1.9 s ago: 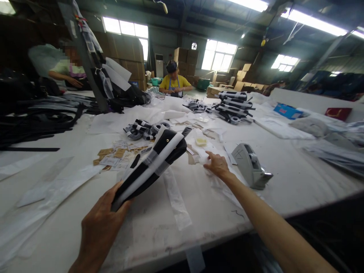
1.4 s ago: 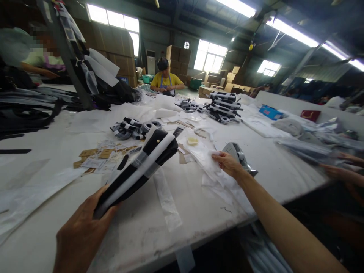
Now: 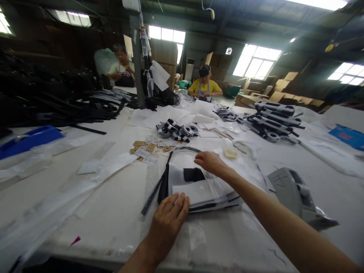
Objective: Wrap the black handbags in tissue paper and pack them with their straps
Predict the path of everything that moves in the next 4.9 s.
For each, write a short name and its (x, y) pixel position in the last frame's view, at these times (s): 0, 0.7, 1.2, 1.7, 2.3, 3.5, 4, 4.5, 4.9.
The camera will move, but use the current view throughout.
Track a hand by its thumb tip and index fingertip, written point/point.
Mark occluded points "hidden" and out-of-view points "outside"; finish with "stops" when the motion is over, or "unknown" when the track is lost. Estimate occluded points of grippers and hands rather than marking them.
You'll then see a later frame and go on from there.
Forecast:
black handbag with tissue padding: (196, 188) (188, 186) (197, 191) (200, 192) (203, 195) (204, 196) (204, 195) (205, 194) (208, 197)
translucent wrapping strip: (197, 227) (190, 163) (192, 167) (192, 188) (202, 239) (193, 198) stops
left hand: (182, 211)/(190, 200) (183, 210)/(191, 200) (184, 213)/(192, 202) (181, 211)/(189, 201) (184, 212)/(192, 204) (196, 232)/(196, 217) (193, 208)/(192, 215) stops
right hand: (195, 163)/(196, 164) (186, 161)/(189, 157) (188, 163)/(193, 159) (193, 199)/(189, 201) (213, 248)/(203, 243) (202, 216)/(193, 216) (192, 191)/(193, 196) (190, 194)/(193, 192) (188, 193)/(192, 191)

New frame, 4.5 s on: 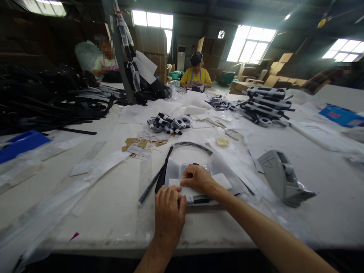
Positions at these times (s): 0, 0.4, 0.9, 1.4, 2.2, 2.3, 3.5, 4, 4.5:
left hand: (182, 196)/(183, 201) (182, 197)/(182, 201) (184, 203)/(184, 208) (179, 196)/(181, 186) (189, 208)/(193, 194) (189, 208)/(193, 194) (186, 207)/(194, 195) stops
right hand: (182, 183)/(185, 181) (180, 183)/(184, 181) (181, 188)/(184, 188) (182, 182)/(185, 182) (189, 169)/(190, 165) (208, 160)/(208, 157) (297, 177)/(302, 176) unknown

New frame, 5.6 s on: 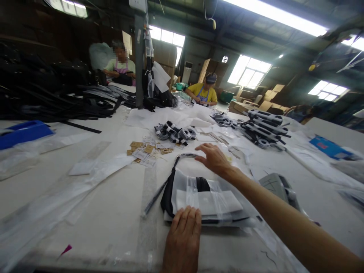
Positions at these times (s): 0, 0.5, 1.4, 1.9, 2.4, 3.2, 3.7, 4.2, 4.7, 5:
black handbag with tissue padding: (202, 199) (201, 200) (196, 214) (200, 216) (195, 217) (204, 215) (203, 208) (204, 217) stops
translucent wrapping strip: (192, 193) (192, 195) (199, 221) stops
left hand: (196, 227)/(202, 212) (192, 219)/(200, 208) (161, 179)/(163, 183) (167, 178)/(161, 167) (162, 180)/(166, 167) (162, 208)/(162, 209) (171, 199)/(160, 186) (160, 198)/(159, 192) (138, 158)/(141, 155) (135, 162)/(137, 162)
right hand: (195, 159)/(193, 151) (188, 189)/(187, 176) (185, 207)/(182, 189) (189, 180)/(187, 169) (179, 164)/(177, 165) (261, 215)/(260, 215) (246, 215)/(242, 205) (254, 224)/(247, 219) (238, 210)/(233, 202) (227, 196)/(224, 189)

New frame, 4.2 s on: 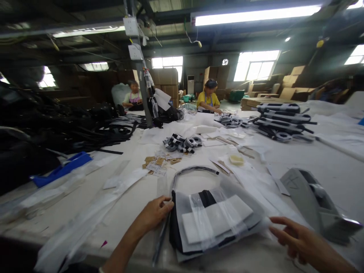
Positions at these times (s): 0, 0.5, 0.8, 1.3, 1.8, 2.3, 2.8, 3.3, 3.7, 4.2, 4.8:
translucent wrapping strip: (203, 221) (203, 221) (203, 221) (203, 221) (203, 221) (203, 221) outside outside outside (198, 221) (201, 213)
left hand: (170, 201)/(170, 197) (150, 169)/(154, 167) (149, 173)/(151, 174) (150, 170)/(152, 169) (205, 240)/(210, 217) (203, 245)/(212, 240) (202, 252)/(211, 247) (201, 251)/(209, 249) (201, 251)/(209, 251) (203, 250)/(196, 224) (198, 237)/(205, 228)
right hand: (268, 224)/(266, 221) (238, 206)/(236, 199) (230, 195)/(228, 188) (233, 202)/(233, 203) (230, 230)/(217, 218) (235, 261)/(221, 252) outside outside outside (200, 227)/(200, 230) (201, 217)/(204, 219)

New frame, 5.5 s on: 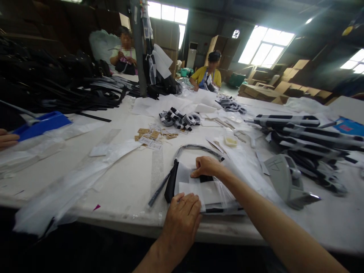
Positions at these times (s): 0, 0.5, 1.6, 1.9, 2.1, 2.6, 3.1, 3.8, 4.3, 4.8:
brown cardboard hang tag: hidden hidden hidden (154, 135) (153, 135) (152, 135) (148, 130) (141, 165) (149, 214) (156, 206)
left hand: (198, 212)/(204, 204) (198, 213)/(204, 205) (145, 143)/(146, 143) (152, 141)/(151, 142) (158, 140)/(155, 141) (152, 124)/(150, 127) (142, 122)/(142, 120) (156, 126)/(159, 121) (177, 183)/(180, 166) (167, 175)/(162, 180)
right hand: (191, 176)/(198, 170) (193, 179)/(196, 169) (226, 185)/(225, 184) (224, 188)/(223, 188) (221, 188)/(220, 192) (222, 188)/(221, 193) (209, 185)/(208, 190) (174, 159)/(173, 151) (169, 169)/(169, 173) (182, 178)/(181, 179)

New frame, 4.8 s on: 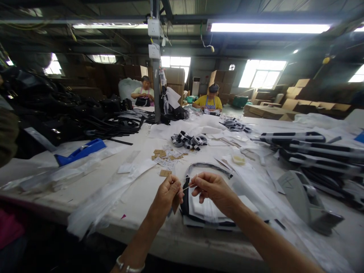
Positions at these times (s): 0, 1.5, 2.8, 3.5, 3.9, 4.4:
black handbag with tissue padding: (210, 206) (207, 199) (205, 197) (205, 198) (207, 202) (207, 202)
left hand: (182, 181)/(179, 187) (188, 170)/(187, 171) (183, 165)/(181, 169) (182, 167)/(182, 169) (184, 169)/(186, 171) (181, 173)/(181, 174)
right hand: (194, 180)/(193, 185) (191, 172)/(194, 174) (186, 169)/(187, 169) (182, 172)/(183, 170) (182, 175)/(182, 173) (183, 172)/(183, 173)

